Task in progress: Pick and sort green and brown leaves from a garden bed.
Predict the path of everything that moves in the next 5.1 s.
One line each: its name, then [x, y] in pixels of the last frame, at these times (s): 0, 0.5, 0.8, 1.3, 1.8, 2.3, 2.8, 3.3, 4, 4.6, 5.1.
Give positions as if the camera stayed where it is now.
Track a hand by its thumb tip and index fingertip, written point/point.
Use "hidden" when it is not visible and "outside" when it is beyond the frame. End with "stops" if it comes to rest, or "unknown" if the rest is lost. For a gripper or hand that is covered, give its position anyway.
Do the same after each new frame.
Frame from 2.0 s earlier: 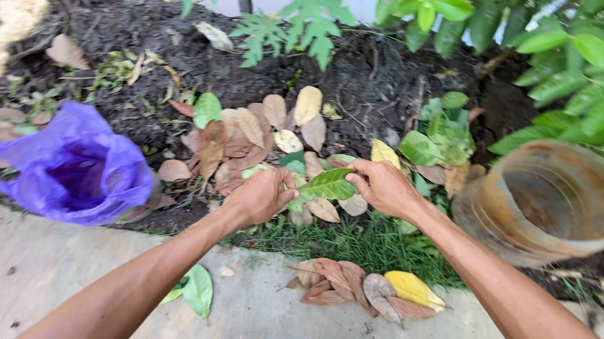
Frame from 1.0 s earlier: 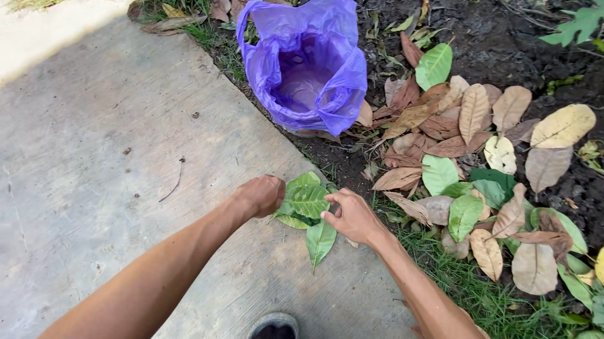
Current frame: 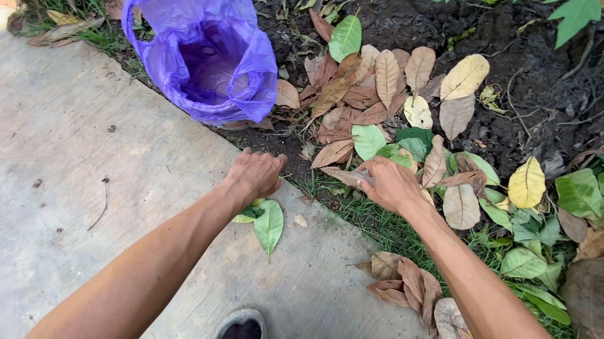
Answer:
long narrow brown leaf: [343, 176] [343, 176] [343, 176] [349, 168] [360, 163] [380, 160] [447, 180] [470, 258] [444, 273] [441, 269] [441, 269]
left hand: [273, 172]/[276, 164] [319, 171]/[320, 167] [320, 171]/[321, 167] [325, 175]/[327, 168] [332, 169]/[337, 158] [351, 173]/[357, 157] [416, 187]/[420, 169] [456, 252]/[455, 245] [430, 264]/[425, 255] [434, 208]/[431, 199] [421, 194]/[422, 189]
right hand: [361, 183]/[362, 169] [373, 190]/[375, 175] [370, 187]/[372, 173] [364, 179]/[365, 161] [380, 166]/[376, 159] [408, 170]/[407, 163] [489, 205]/[488, 196] [506, 275]/[506, 272] [489, 299]/[505, 295] [481, 236]/[485, 229] [448, 206]/[453, 197]

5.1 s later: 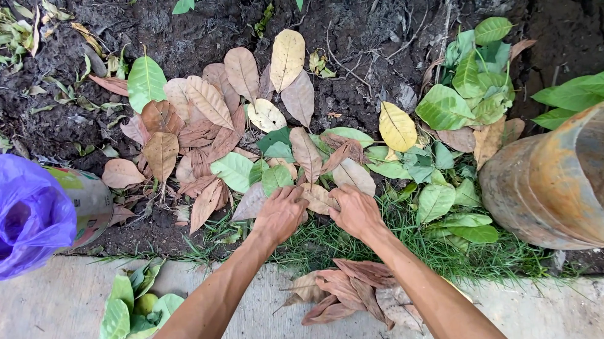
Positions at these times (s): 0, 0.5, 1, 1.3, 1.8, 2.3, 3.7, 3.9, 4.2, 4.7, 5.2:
tan spotted oval leaf: [318, 199] [314, 198] [319, 210] [320, 211] [337, 213] [390, 242] [396, 284] stops
left hand: [303, 213]/[302, 205] [300, 210]/[304, 198] [303, 220]/[301, 209] [303, 229]/[309, 200] [317, 245]/[326, 214] [381, 266]/[379, 241] [325, 239]/[321, 225] [321, 230]/[318, 211] [322, 219]/[320, 200] [323, 218]/[321, 192] [323, 217]/[320, 185]
right hand: [332, 211]/[334, 196] [316, 213]/[320, 183] [323, 230]/[330, 209] [328, 237]/[332, 208] [351, 253]/[356, 222] [410, 281]/[415, 250] [379, 237]/[379, 218] [363, 229]/[357, 204] [350, 219]/[343, 192] [336, 209]/[336, 183] [338, 211]/[336, 180]

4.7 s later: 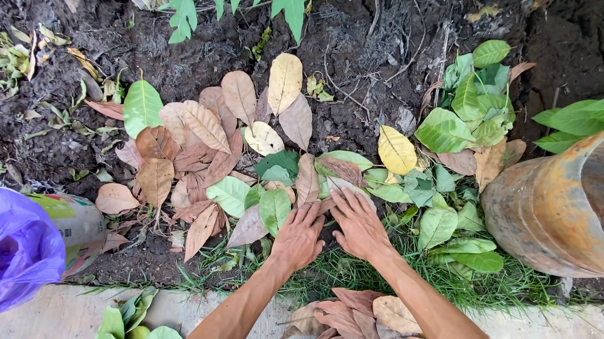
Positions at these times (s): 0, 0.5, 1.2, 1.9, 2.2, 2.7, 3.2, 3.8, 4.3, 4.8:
small curled brown leaf: [326, 204] [326, 204] [334, 229] [449, 276] [467, 300] [446, 311] [439, 327] stops
left hand: [322, 245]/[319, 216] [322, 245]/[318, 210] [313, 242]/[316, 240] [435, 285]/[438, 265] [459, 302]/[459, 291] [447, 311]/[448, 304] [400, 297]/[398, 297] [336, 257]/[333, 247] [335, 235]/[328, 213] [338, 224]/[334, 201]
right hand: [336, 235]/[335, 207] [337, 238]/[335, 204] [355, 258]/[353, 235] [486, 302]/[482, 291] [505, 326]/[502, 317] [480, 336]/[476, 335] [482, 329]/[476, 329] [416, 275]/[415, 256] [380, 237]/[381, 212] [361, 212]/[361, 185]

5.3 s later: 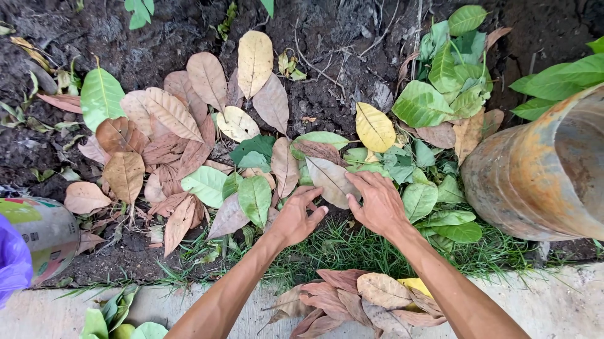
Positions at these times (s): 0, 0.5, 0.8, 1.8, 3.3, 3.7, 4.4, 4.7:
pale beige oval leaf: [332, 182] [338, 195] [346, 212] [485, 284] [446, 299] stops
left hand: [325, 212]/[322, 190] [326, 233]/[320, 203] [328, 251]/[327, 216] [458, 300]/[449, 287] [414, 274]/[415, 268] [422, 266]/[431, 251] [419, 254]/[426, 240] [426, 254]/[432, 232]
right hand: [351, 197]/[348, 173] [354, 245]/[359, 184] [376, 256]/[366, 208] [569, 329]/[564, 318] [497, 289]/[500, 280] [462, 273]/[465, 255] [449, 253]/[443, 244] [459, 256]/[459, 250]

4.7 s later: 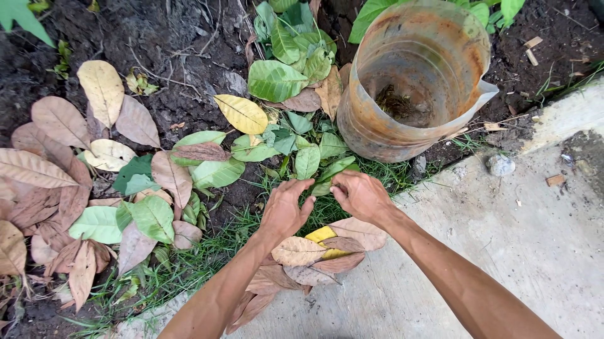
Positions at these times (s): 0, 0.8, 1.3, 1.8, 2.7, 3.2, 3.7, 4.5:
light green oval leaf: hidden [282, 208] [179, 254] outside outside outside stops
greyish mauve leaf: [135, 247] [135, 247] [135, 247] [135, 247] [135, 247] [135, 247] [135, 247] [143, 257]
left hand: [310, 200]/[311, 181] [269, 224]/[258, 222] [137, 294]/[124, 289] outside outside outside outside [113, 293]/[108, 298]
right hand: [334, 191]/[336, 186] [292, 199]/[297, 199] [173, 249]/[179, 247] outside outside outside [134, 329]/[136, 313] [142, 279]/[125, 267]

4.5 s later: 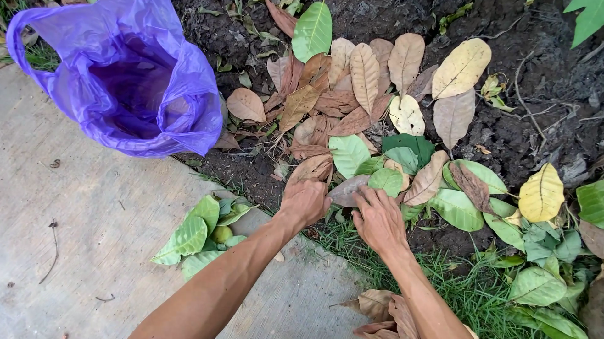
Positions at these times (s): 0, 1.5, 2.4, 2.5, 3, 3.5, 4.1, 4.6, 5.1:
greyish mauve leaf: [347, 190] [375, 201] [456, 238] [469, 247] [446, 297] [441, 304] [431, 309] stops
left hand: [329, 199]/[319, 197] [341, 221]/[336, 216] [450, 256]/[445, 244] [462, 266]/[459, 254] [442, 302]/[444, 294] [440, 310]/[438, 303] [379, 245]/[377, 236] [371, 214]/[369, 196] [374, 210]/[374, 195]
right hand: [356, 214]/[357, 194] [383, 245]/[413, 190] [511, 288]/[519, 275] [523, 290]/[527, 279] [496, 326]/[497, 317] [494, 336]/[498, 321] [463, 279]/[470, 254] [407, 237]/[415, 207] [390, 224]/[395, 196]

